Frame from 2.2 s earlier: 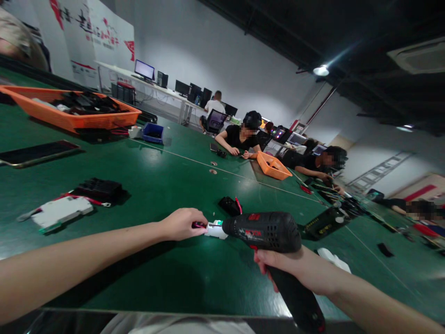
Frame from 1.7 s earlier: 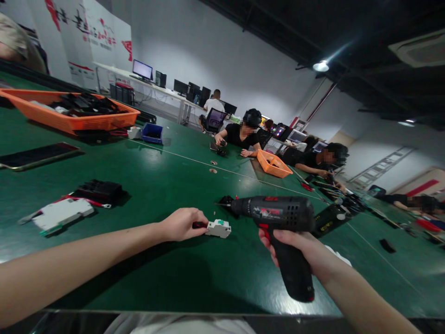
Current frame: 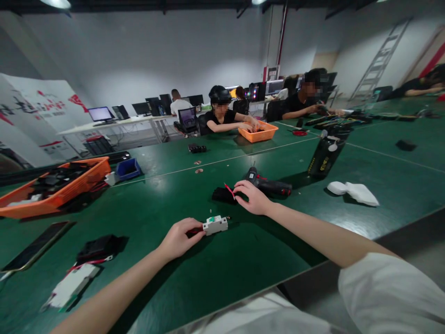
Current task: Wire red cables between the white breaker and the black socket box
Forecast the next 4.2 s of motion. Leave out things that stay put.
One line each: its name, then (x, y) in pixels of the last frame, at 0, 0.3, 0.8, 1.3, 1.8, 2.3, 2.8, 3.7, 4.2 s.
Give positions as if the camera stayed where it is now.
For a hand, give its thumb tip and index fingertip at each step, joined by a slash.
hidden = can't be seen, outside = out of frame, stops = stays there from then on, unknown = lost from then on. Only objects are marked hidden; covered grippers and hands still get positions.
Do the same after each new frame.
white circuit breaker with green switch: (216, 225) (215, 225) (212, 219) stops
red cable with ring terminal: (230, 191) (230, 191) (233, 194) (231, 208) (230, 207) (237, 200) (234, 204) (230, 214) (230, 213)
red cable with ring terminal: (195, 230) (195, 230) (192, 226) stops
left hand: (203, 232)/(206, 229) (204, 232)/(206, 228) (201, 227)/(202, 224) (198, 223)/(199, 219) stops
right hand: (238, 197)/(233, 195) (234, 202)/(231, 197) (236, 201)/(233, 199) (240, 214)/(234, 213) (236, 208)/(235, 208) (236, 205)/(236, 202) (234, 206)/(233, 204) (233, 211)/(231, 210) (232, 213)/(230, 211)

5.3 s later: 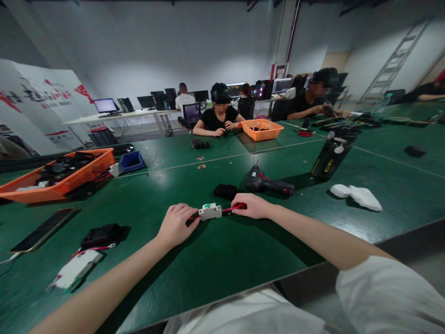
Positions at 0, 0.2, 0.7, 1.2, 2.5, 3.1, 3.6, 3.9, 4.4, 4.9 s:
black and red cordless drill: (266, 183) (266, 183) (266, 183) (266, 183) (266, 183) (260, 181) (259, 179) (267, 171) (260, 195) (260, 194)
right hand: (234, 213)/(233, 210) (234, 212)/(233, 210) (233, 211)/(232, 210) (233, 211)/(232, 211) (232, 213)/(230, 208) (264, 187)/(265, 179) (259, 185)/(265, 182) (267, 173)/(261, 182) (259, 200)/(256, 208) (257, 198)/(255, 207)

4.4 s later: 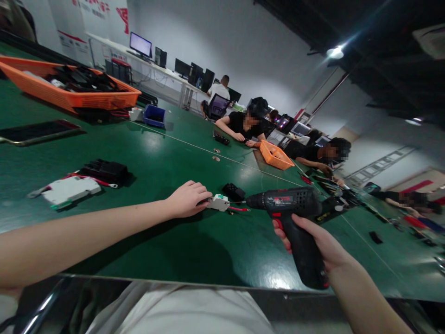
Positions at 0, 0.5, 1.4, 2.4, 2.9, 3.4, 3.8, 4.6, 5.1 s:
black and red cordless drill: (291, 213) (290, 213) (289, 213) (277, 205) (286, 210) stops
red cable with ring terminal: (239, 210) (239, 210) (239, 210) (243, 210) (240, 210) (238, 206) (230, 210) stops
red cable with ring terminal: hidden hidden hidden (202, 196) (200, 196) (196, 196) (185, 197) stops
left hand: (207, 204)/(211, 199) (208, 204)/(211, 199) (208, 203)/(211, 199) (235, 211)/(236, 208) (231, 210)/(229, 208) (229, 206)/(225, 206) (220, 209)/(218, 208) stops
right hand: (285, 216)/(277, 221) (283, 214)/(275, 221) (281, 215)/(273, 221) (271, 208)/(279, 210) (247, 224)/(242, 223) (242, 226)/(239, 218) (256, 210)/(258, 210) (241, 208)/(243, 193) (245, 205)/(248, 193)

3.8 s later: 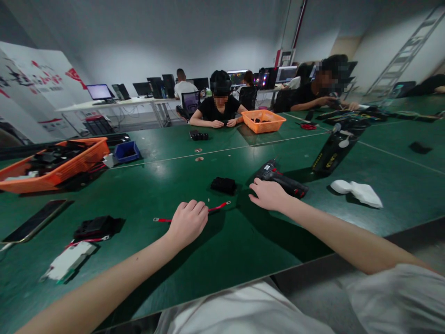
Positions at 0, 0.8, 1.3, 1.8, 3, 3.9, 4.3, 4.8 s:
black socket box: (223, 185) (224, 185) (229, 186) (241, 181) (235, 197) stops
right hand: (249, 193)/(253, 191) (233, 198)/(229, 183) (236, 193)/(234, 180) (250, 173)/(249, 176) (242, 182)/(247, 199) stops

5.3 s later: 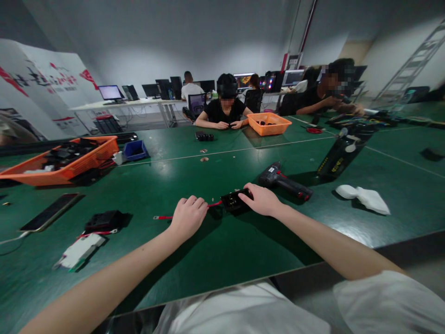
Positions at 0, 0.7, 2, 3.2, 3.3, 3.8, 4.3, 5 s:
right hand: (240, 193)/(245, 193) (236, 213)/(231, 196) (260, 188)/(254, 188) (258, 188)/(259, 189) (258, 188)/(260, 190) (257, 191)/(257, 191) (252, 186)/(249, 185) (243, 186)/(242, 185)

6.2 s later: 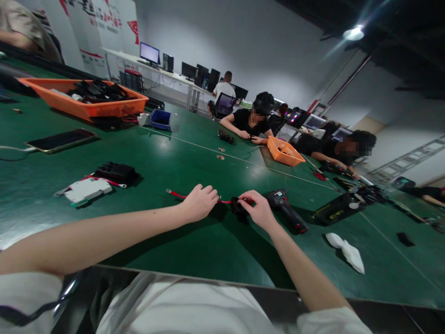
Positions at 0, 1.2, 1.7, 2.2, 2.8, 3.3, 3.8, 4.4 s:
right hand: (240, 200)/(239, 200) (254, 194)/(254, 196) (250, 201)/(251, 200) (255, 195)/(254, 194) (243, 201)/(240, 199) (239, 203)/(237, 201) (242, 203)/(236, 202) (237, 215)/(236, 201)

